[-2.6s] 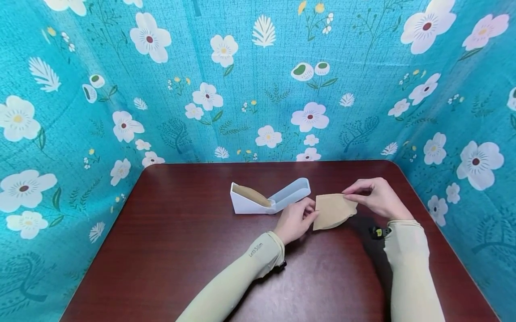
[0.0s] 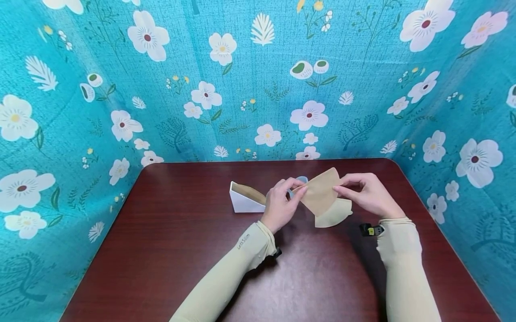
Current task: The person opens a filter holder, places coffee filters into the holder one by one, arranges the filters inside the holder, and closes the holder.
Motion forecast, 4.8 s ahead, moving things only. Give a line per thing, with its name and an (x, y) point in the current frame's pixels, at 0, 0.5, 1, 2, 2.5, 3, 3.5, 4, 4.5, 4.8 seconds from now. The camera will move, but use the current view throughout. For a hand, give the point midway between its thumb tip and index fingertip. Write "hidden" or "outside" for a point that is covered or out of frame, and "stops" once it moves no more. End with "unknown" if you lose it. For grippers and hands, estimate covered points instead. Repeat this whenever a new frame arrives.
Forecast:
brown paper coffee filter: (321, 191) (320, 190) (320, 190) (317, 191) (315, 191) (313, 192) (304, 193) (285, 186) (266, 182) (258, 181)
left hand: (310, 187) (310, 186) (310, 185) (307, 185) (305, 185) (303, 185) (296, 183) (278, 177) (259, 173) (253, 170)
right hand: (339, 191) (337, 192) (334, 193) (332, 193) (333, 190) (331, 190) (322, 190) (303, 184) (281, 178) (272, 177)

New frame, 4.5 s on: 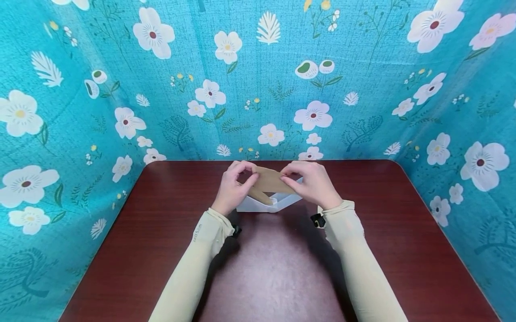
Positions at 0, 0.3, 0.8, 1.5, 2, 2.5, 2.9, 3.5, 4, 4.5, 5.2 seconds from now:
brown paper coffee filter: (269, 182) (261, 180) (254, 183) (251, 186) (251, 187) (251, 189) (250, 191) (250, 191) (250, 191) (254, 193) hidden
left hand: (263, 173) (257, 170) (250, 170) (247, 172) (246, 175) (246, 178) (246, 181) (247, 184) (247, 184) (250, 182) (294, 192)
right hand: (285, 178) (276, 177) (269, 179) (263, 180) (260, 184) (260, 187) (258, 188) (258, 190) (258, 189) (269, 184) (322, 172)

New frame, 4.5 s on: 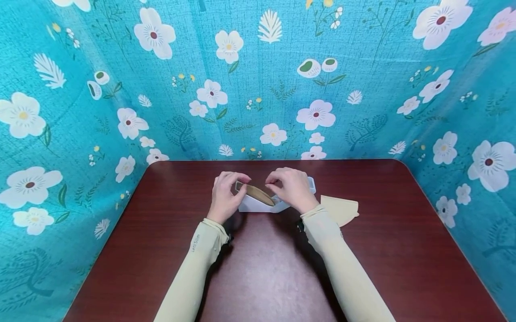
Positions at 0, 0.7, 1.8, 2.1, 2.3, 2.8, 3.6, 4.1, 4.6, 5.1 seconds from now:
brown paper coffee filter: (339, 209) (339, 209) (335, 211) (334, 211) (334, 212) (334, 212) (331, 205) (331, 201) (328, 195) (325, 197)
left hand: (252, 182) (296, 193) (328, 237) (328, 238) (327, 238) (322, 220) (319, 211) (319, 208) (316, 204) (313, 200)
right hand: (271, 184) (324, 172) (343, 200) (343, 203) (343, 204) (347, 202) (348, 198) (347, 195) (346, 192) (344, 192)

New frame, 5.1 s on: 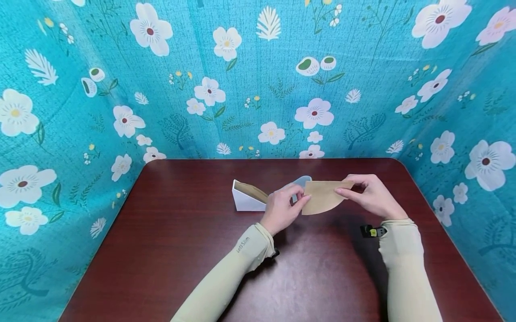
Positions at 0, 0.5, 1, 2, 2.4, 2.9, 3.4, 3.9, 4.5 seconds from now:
brown paper coffee filter: (323, 196) (321, 194) (320, 191) (317, 192) (316, 191) stops
left hand: (312, 199) (307, 197) (305, 194) (305, 187) stops
right hand: (342, 192) (341, 194) (336, 190) (335, 193) (334, 193) stops

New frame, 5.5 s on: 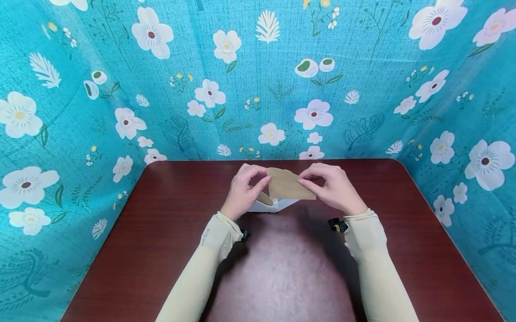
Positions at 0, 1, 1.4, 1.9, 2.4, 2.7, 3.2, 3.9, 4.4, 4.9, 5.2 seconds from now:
brown paper coffee filter: (286, 185) (257, 180) (251, 182) (251, 184) (251, 188) stops
left hand: (275, 177) (249, 171) (243, 172) (245, 173) (245, 174) (245, 176) stops
right hand: (302, 183) (272, 176) (266, 178) (262, 180) (261, 183) (260, 183) (258, 184) (264, 191) stops

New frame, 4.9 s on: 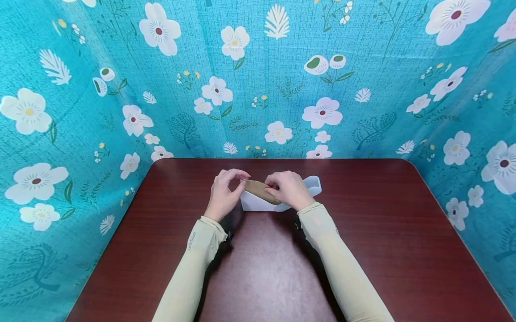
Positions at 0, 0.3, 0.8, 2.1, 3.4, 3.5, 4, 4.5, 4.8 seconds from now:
white filter holder with translucent hinged lid: (268, 205) (268, 205) (268, 205) (270, 202) (267, 198) (267, 198) (263, 197) (259, 198) (255, 197)
left hand: (251, 179) (252, 179) (251, 182) (254, 189) stops
right hand: (269, 189) (268, 191) (267, 191) (314, 183) (288, 178) (285, 177) (268, 179) (256, 182) (250, 184)

